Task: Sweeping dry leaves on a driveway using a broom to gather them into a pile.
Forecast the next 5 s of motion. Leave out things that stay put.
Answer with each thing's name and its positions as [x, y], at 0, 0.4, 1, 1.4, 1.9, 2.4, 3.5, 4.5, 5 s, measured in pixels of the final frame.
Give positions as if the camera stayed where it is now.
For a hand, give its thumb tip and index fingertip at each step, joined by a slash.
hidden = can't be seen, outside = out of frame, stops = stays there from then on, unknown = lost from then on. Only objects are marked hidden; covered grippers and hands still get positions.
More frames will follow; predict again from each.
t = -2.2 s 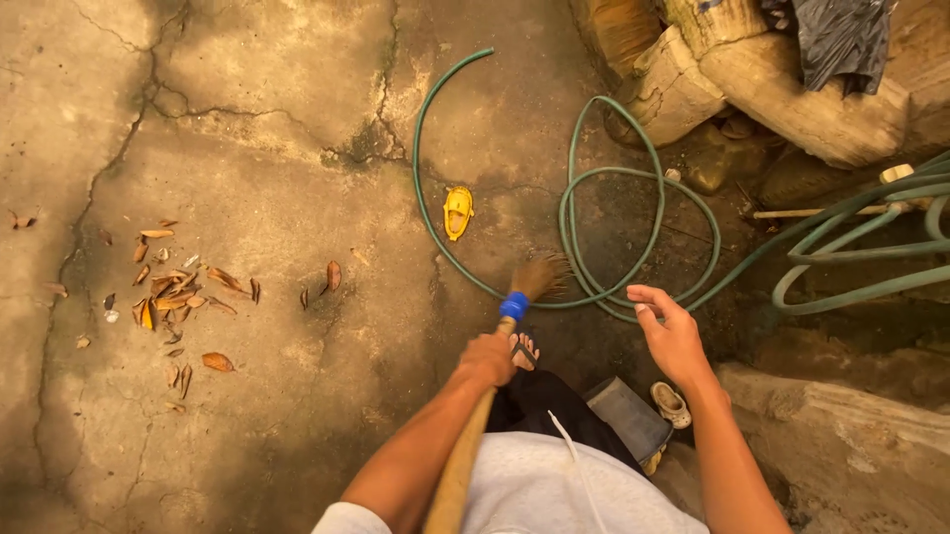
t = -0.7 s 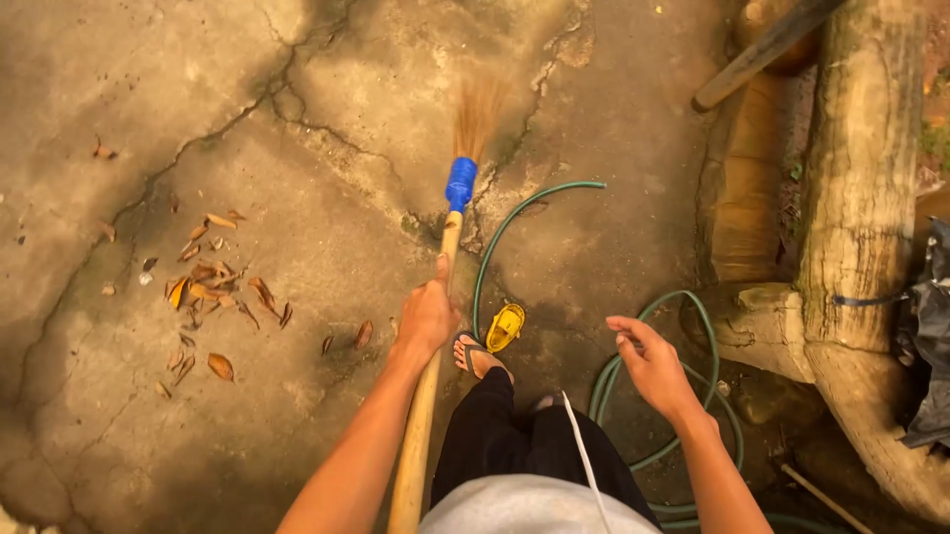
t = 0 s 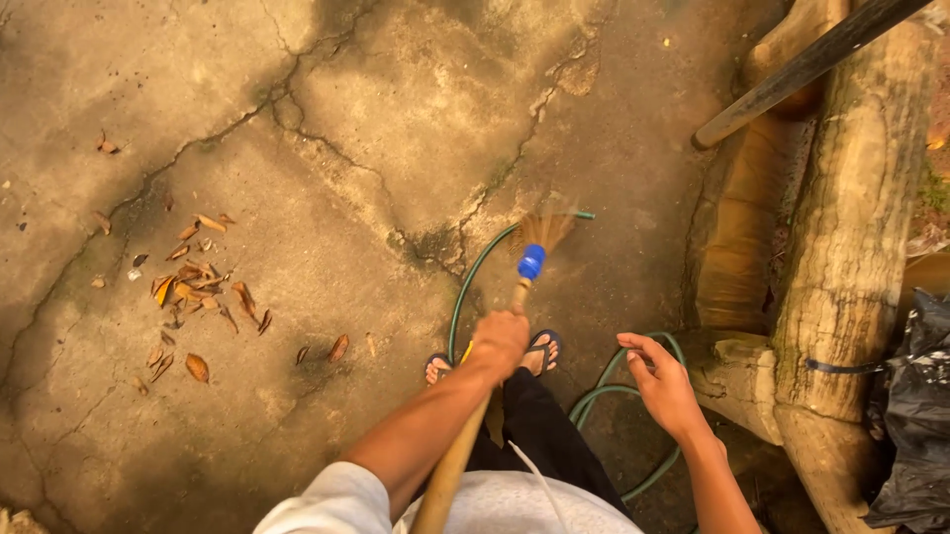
stick broom with wooden handle and blue bands: [508, 326] [626, 300] [586, 245] [646, 230] [576, 178] [647, 136] [484, 222] [369, 307] [316, 405]
left hand: [522, 328]/[513, 316] [624, 332]/[625, 297] [596, 258]/[583, 242] [659, 242]/[645, 236] [594, 198]/[579, 182] [666, 144]/[633, 137] [503, 220]/[478, 226] [364, 299]/[376, 295] [316, 398]/[335, 393]
right hand: [634, 357]/[619, 338] [731, 324]/[716, 304] [791, 317]/[777, 299] [764, 220]/[745, 205] [776, 204]/[759, 189] [746, 147]/[727, 137] [593, 90]/[570, 96] [360, 214]/[343, 227] [296, 175]/[287, 193]

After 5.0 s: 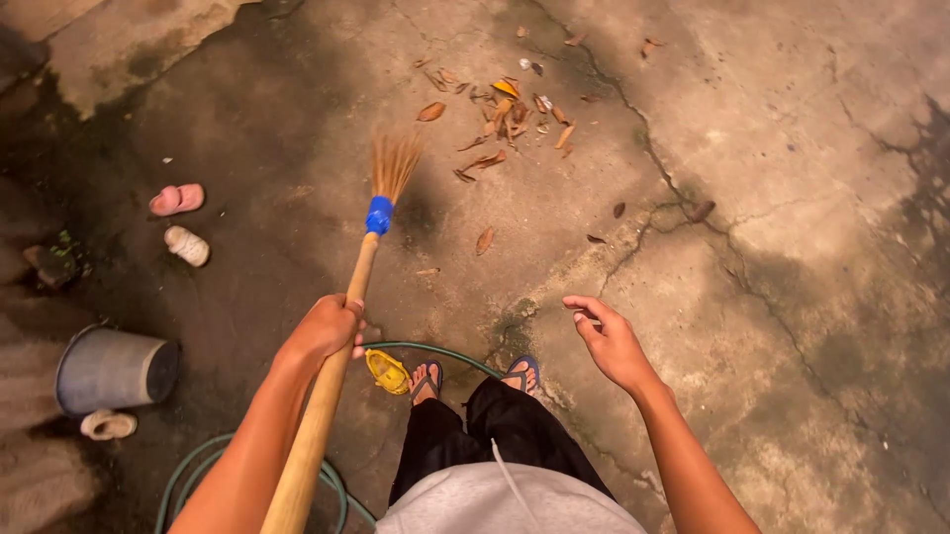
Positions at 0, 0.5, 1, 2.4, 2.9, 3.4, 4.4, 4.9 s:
stick broom with wooden handle and blue bands: [353, 300] [516, 346] [442, 235] [366, 69] [578, 53] outside outside outside
pile of dry leaves: [505, 116] [505, 116] [505, 116] [505, 116] outside [670, 167] stops
left hand: [358, 304]/[363, 313] [526, 339]/[529, 344] [450, 235]/[451, 244] [376, 75]/[377, 90] [597, 55]/[595, 61] outside outside outside
right hand: [581, 317]/[564, 302] [613, 297]/[594, 281] [630, 262]/[616, 244] [582, 81]/[587, 56] [656, 77]/[662, 61] [630, 0]/outside outside outside

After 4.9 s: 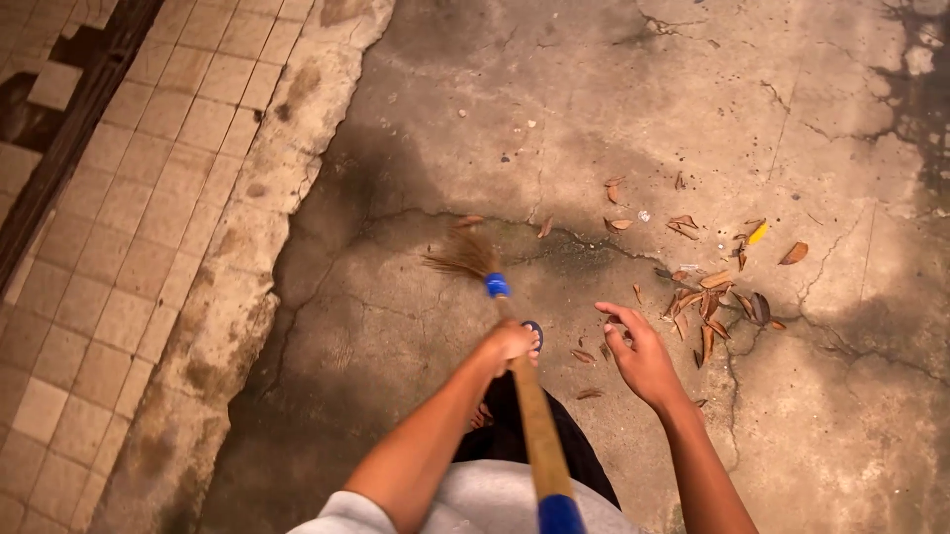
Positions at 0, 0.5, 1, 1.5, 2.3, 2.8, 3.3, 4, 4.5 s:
stick broom with wooden handle and blue bands: [517, 344] [488, 208] [456, 167] [545, 55] [566, 83] outside outside outside outside
left hand: [527, 329]/[527, 334] [494, 218]/[483, 211] [468, 165]/[468, 184] [536, 61]/[550, 64] [552, 82]/[549, 94] outside outside/[565, 6] outside outside
right hand: [609, 330]/[595, 306] [623, 210]/[611, 192] [589, 145]/[583, 131] [579, 116]/[587, 102] [631, 185]/[649, 181] [650, 67]/[668, 69] [652, 24]/[668, 27] [657, 19]/[666, 23] [663, 19]/[679, 21]

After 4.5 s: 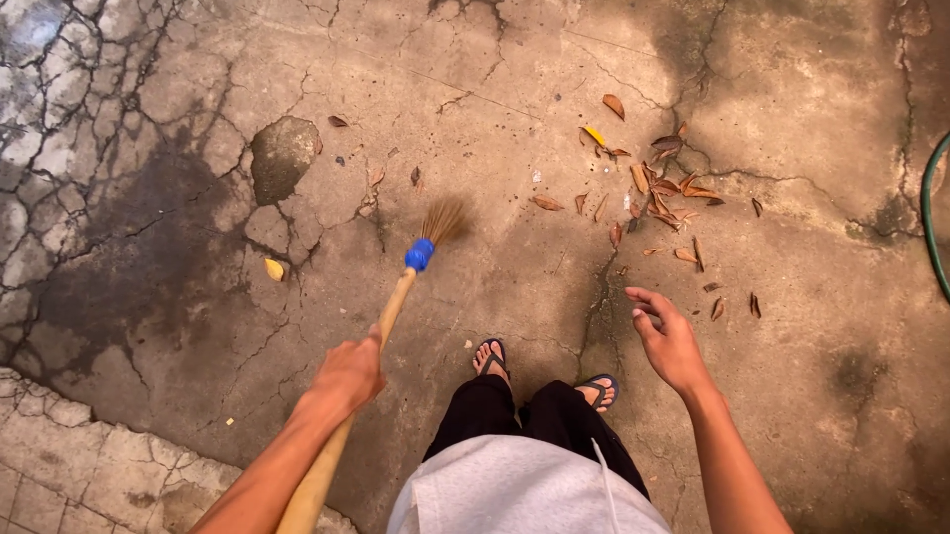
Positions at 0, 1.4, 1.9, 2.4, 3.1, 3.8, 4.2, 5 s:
stick broom with wooden handle and blue bands: [380, 329] [643, 248] [746, 282] [557, 279] [505, 325] [510, 217] [709, 260] [681, 169]
pile of dry leaves: [653, 185] [666, 161] [620, 151] [620, 151] [620, 151] [620, 151] [620, 151] [571, 128]
left hand: [380, 381]/[375, 336] [653, 244]/[647, 243] [765, 302]/[733, 268] [572, 283]/[567, 273] [511, 347]/[506, 313] [527, 239]/[505, 213] [722, 277]/[713, 260] [695, 166]/[673, 168]
right hand: [636, 313]/[625, 291] [900, 316]/[875, 295] [856, 288]/[834, 269] [789, 291]/[773, 269] [668, 252]/[650, 236] [728, 201]/[716, 169] [862, 191]/[845, 157] outside

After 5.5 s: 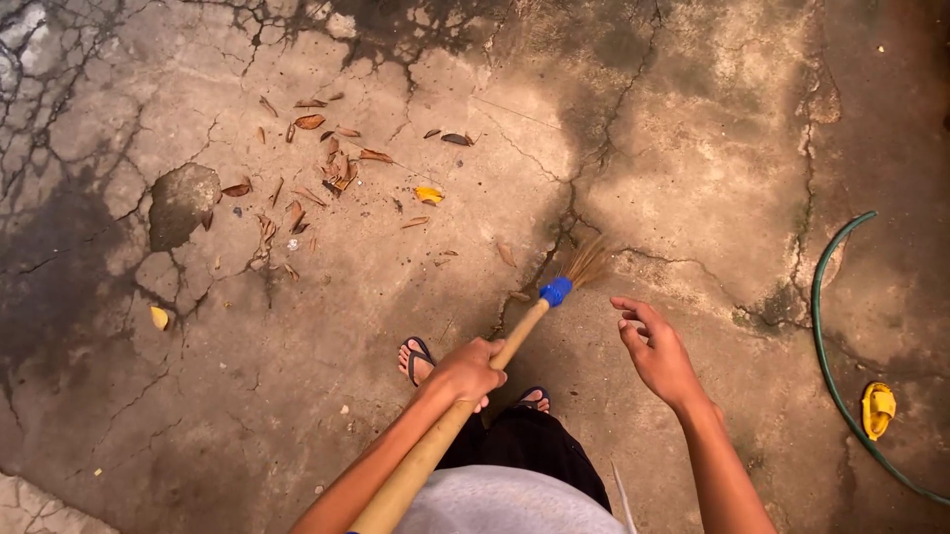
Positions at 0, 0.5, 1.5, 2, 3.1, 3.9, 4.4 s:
stick broom with wooden handle and blue bands: [497, 359] [300, 274] [273, 331] [223, 373] [134, 428] outside outside
left hand: [502, 377]/[500, 346] [312, 291]/[316, 268] [271, 343]/[294, 325] [220, 422]/[227, 372] [107, 484]/[135, 424] outside outside
right hand: [624, 325]/[610, 301] [525, 250]/[518, 226] [466, 331]/[462, 300] [437, 409]/[435, 379] [255, 437]/[257, 414] [37, 383]/[51, 364] outside

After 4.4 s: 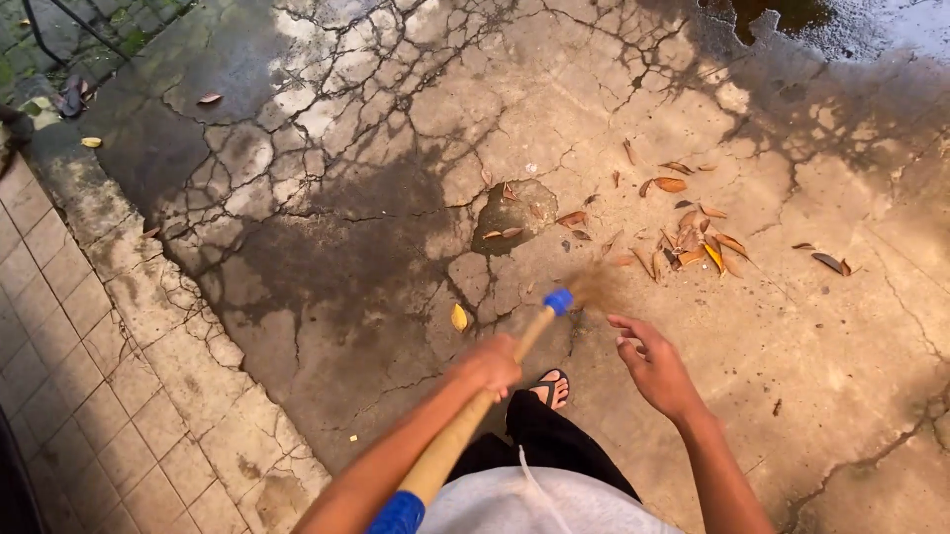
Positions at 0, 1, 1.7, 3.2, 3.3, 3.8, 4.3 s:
stick broom with wooden handle and blue bands: [502, 366] [381, 318] [261, 265] [286, 177] [281, 159] [409, 210] [395, 138]
left hand: [513, 376]/[508, 371] [370, 327]/[384, 331] [220, 291]/[261, 262] [275, 189]/[299, 175] [268, 171]/[292, 155] [398, 218]/[419, 206] [386, 161]/[391, 143]
right hand: [621, 342]/[606, 320] [458, 240]/[471, 213] [400, 397]/[421, 373] [377, 281]/[392, 261] [385, 285]/[401, 265] [501, 260]/[511, 245] [585, 233]/[594, 211]

